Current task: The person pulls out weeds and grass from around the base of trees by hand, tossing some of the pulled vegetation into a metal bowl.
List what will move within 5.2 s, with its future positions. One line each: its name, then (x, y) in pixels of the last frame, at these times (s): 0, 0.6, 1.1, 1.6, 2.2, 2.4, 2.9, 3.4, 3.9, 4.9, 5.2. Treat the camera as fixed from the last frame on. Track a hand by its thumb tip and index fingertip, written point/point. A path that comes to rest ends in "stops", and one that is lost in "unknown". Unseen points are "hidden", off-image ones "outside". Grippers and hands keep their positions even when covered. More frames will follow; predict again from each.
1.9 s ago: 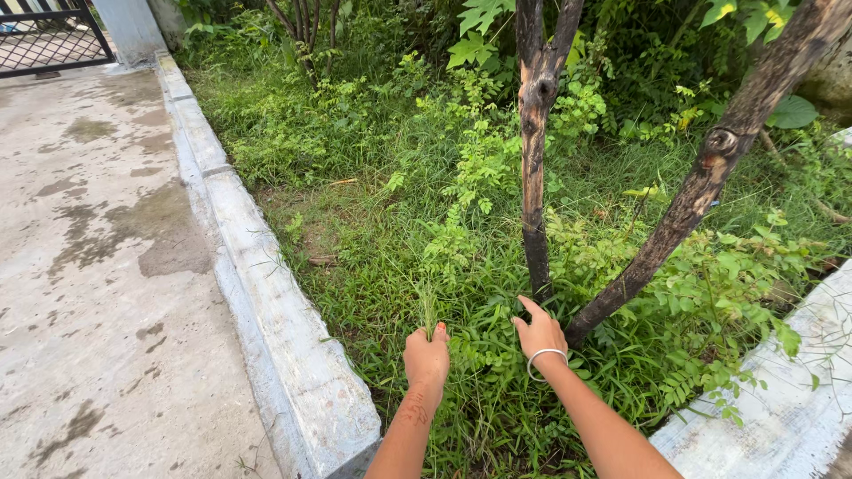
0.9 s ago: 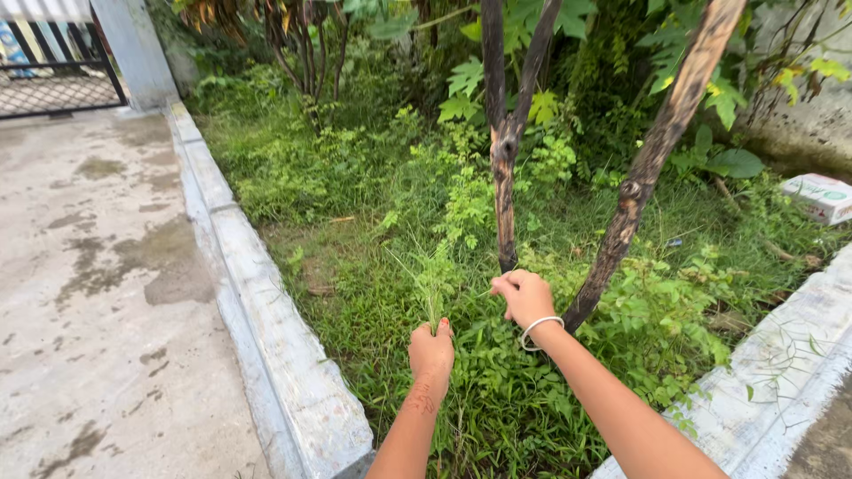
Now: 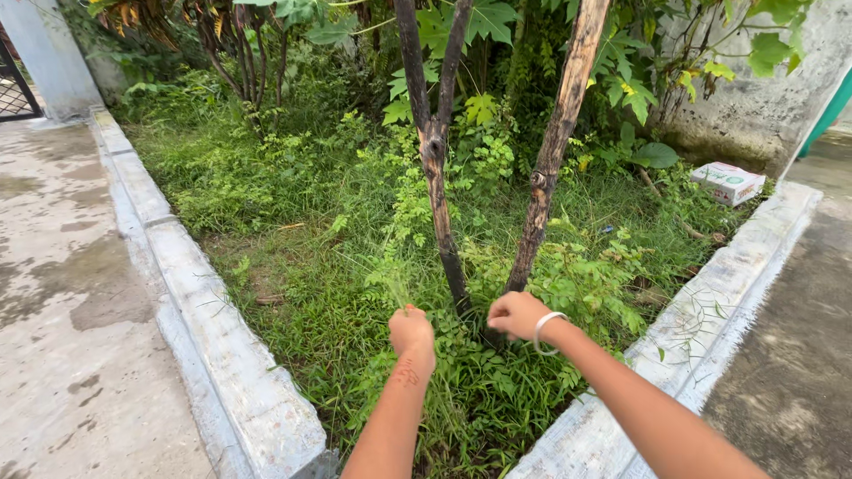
bunch of pulled grass: (403, 299) (395, 305) (408, 311) (417, 308) (453, 335) (419, 321) (393, 324) (392, 308) (440, 293) (348, 316) (350, 306)
left hand: (412, 310)/(417, 315) (401, 317)/(402, 322) (417, 326)/(414, 331) (426, 327)/(425, 333) (465, 352)/(457, 367) (419, 336)/(413, 346) (393, 339)/(385, 347) (406, 320)/(406, 340) (447, 307)/(444, 320) (356, 327)/(348, 333) (358, 317)/(362, 330)
right hand: (489, 322)/(491, 327) (478, 396)/(469, 375) (532, 381)/(536, 384) (457, 359)/(483, 365) (470, 314)/(469, 315) (474, 329)/(473, 329) (472, 386)/(477, 384) (461, 340)/(467, 352) (455, 304)/(453, 304) (485, 349)/(485, 352) (480, 367)/(482, 364)

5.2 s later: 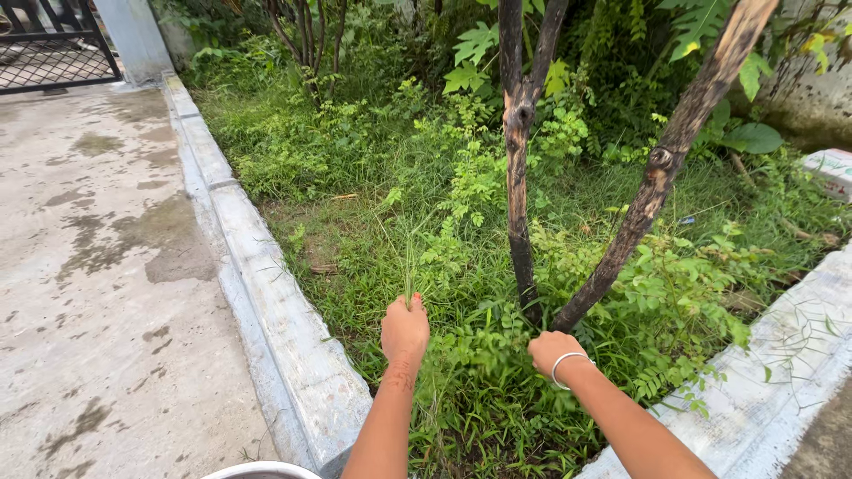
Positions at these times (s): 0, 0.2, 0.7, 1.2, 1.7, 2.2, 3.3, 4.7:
bunch of pulled grass: (407, 285) (413, 278) (481, 263) (429, 278) (399, 307) (409, 283) (406, 288) (464, 274)
left hand: (415, 297)/(418, 311) (423, 290)/(424, 305) (498, 272)/(502, 279) (442, 292)/(448, 296) (410, 314)/(417, 320) (421, 286)/(408, 293) (413, 299)/(424, 314) (476, 280)/(487, 286)
right hand: (537, 360)/(539, 357) (521, 314)/(528, 323) (510, 264)/(501, 265) (515, 277)/(501, 283) (468, 321)/(468, 322) (490, 243)/(486, 257) (530, 296)/(530, 293) (481, 271)/(475, 273)

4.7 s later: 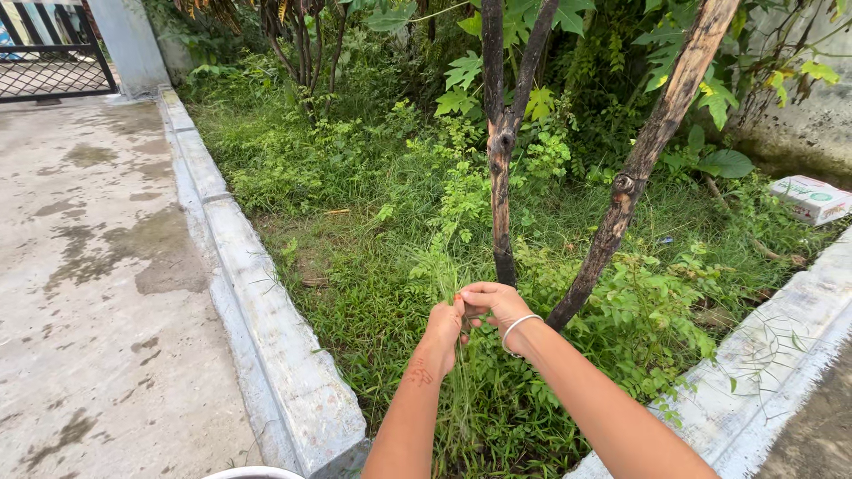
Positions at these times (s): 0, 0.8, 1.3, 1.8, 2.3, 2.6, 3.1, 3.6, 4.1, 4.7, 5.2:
bunch of pulled grass: (449, 293) (402, 316) (408, 294) (527, 246) (739, 194) (726, 256) (761, 317) outside (818, 291) (751, 253) hidden
left hand: (461, 299)/(471, 305) (410, 329)/(417, 336) (420, 303)/(428, 311) (544, 247)/(561, 265) (757, 189)/(758, 223) (768, 247)/(714, 249) (674, 286)/(650, 296) (797, 341)/(784, 340) (706, 374)/(713, 365) (672, 404)/(672, 384) (673, 405)/(673, 385)
right hand: (465, 290)/(459, 292) (479, 307)/(479, 305) (468, 272)/(467, 279) (545, 247)/(541, 246) (750, 279)/(720, 255) (754, 309)/(741, 316) (762, 344)/(761, 334) outside (837, 302)/(821, 307) (758, 269)/(743, 270) (691, 300)/(691, 295)

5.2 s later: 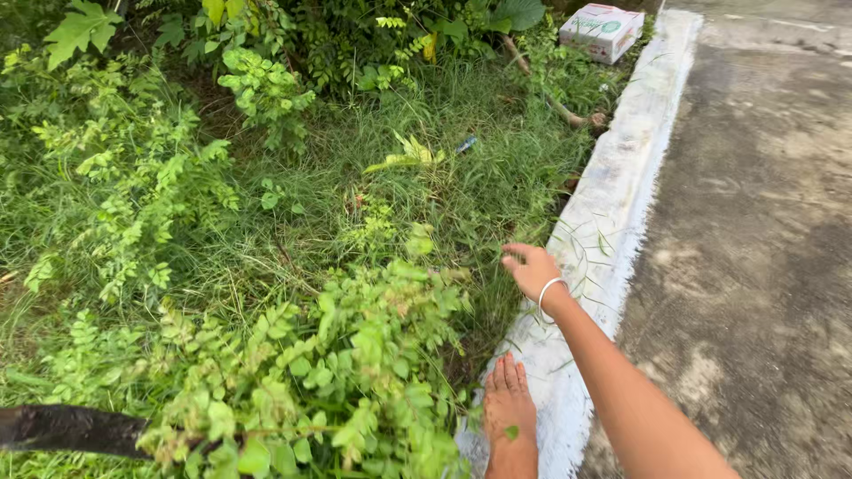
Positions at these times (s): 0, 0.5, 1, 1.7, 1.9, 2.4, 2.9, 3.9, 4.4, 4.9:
left hand: (516, 394)/(514, 363) (539, 441)/(537, 425) outside/(667, 375) outside/(477, 424) outside outside outside outside outside outside
right hand: (505, 261)/(505, 248) (566, 374)/(566, 367) (679, 301)/(610, 309) (562, 284)/(465, 297) (416, 313)/(417, 315) outside outside outside outside outside

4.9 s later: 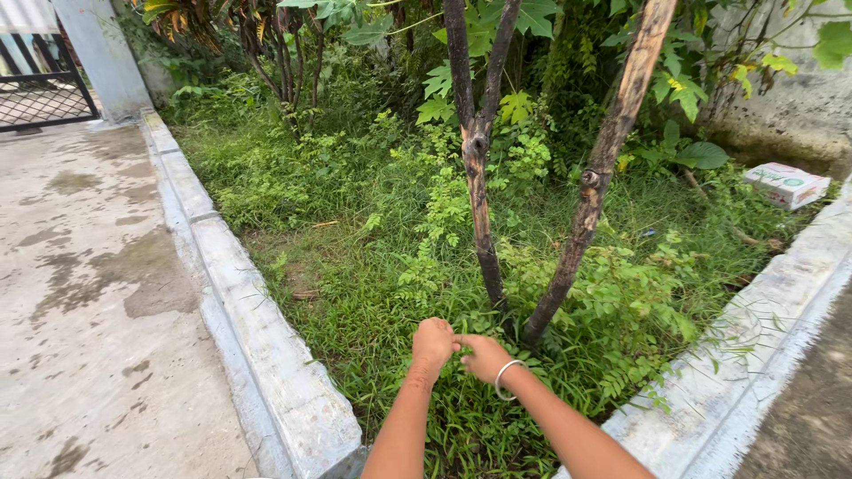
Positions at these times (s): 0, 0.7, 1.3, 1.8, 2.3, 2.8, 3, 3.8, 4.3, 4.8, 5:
left hand: (447, 328)/(451, 334) (425, 333)/(436, 346) (353, 296)/(345, 306) (384, 237)/(414, 242) (438, 262)/(444, 236) (441, 255)/(449, 238) (443, 257)/(449, 241) (421, 285)/(412, 285) (422, 380)/(407, 373) (428, 342)/(437, 361) (429, 290)/(446, 294)
right hand: (464, 363)/(453, 343) (484, 357)/(483, 357) (428, 308)/(440, 284) (484, 199)/(414, 218) (514, 201)/(442, 217) (528, 196)/(440, 214) (527, 196)/(438, 215) (449, 279)/(448, 274) (482, 273)/(483, 282) (493, 273)/(493, 274) (433, 315)/(408, 317)

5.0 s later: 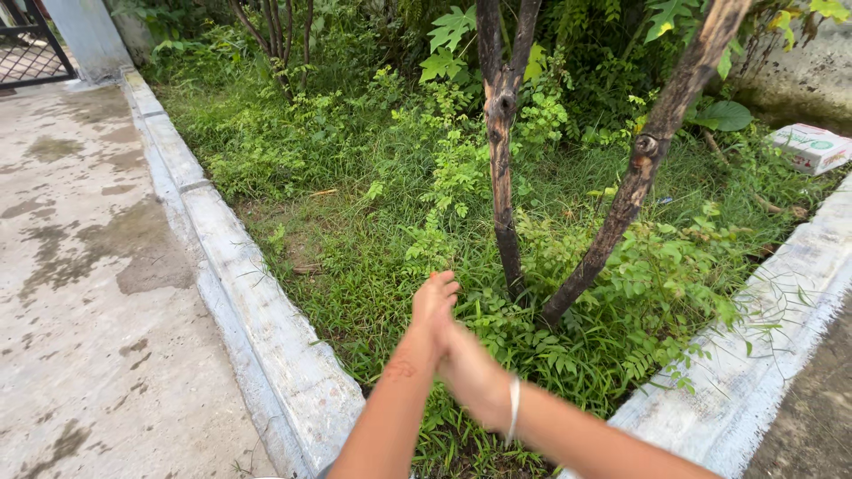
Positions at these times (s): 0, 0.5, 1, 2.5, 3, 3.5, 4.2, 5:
few thin grass blades: hidden hidden hidden (479, 345) (474, 346) (446, 320) (431, 303) (809, 298)
left hand: (439, 273)/(457, 277) (446, 254)/(461, 275) (452, 293)/(462, 293) (473, 363)/(482, 370) (468, 366)/(477, 370) (440, 341)/(449, 345) (419, 299)/(445, 304) (751, 284)/(747, 289)
right hand: (450, 306)/(419, 306) (466, 249)/(433, 291) (461, 228)/(454, 242) (505, 328)/(506, 325) (520, 344)/(521, 347) (535, 352)/(534, 344) (432, 315)/(428, 315) (784, 271)/(782, 278)

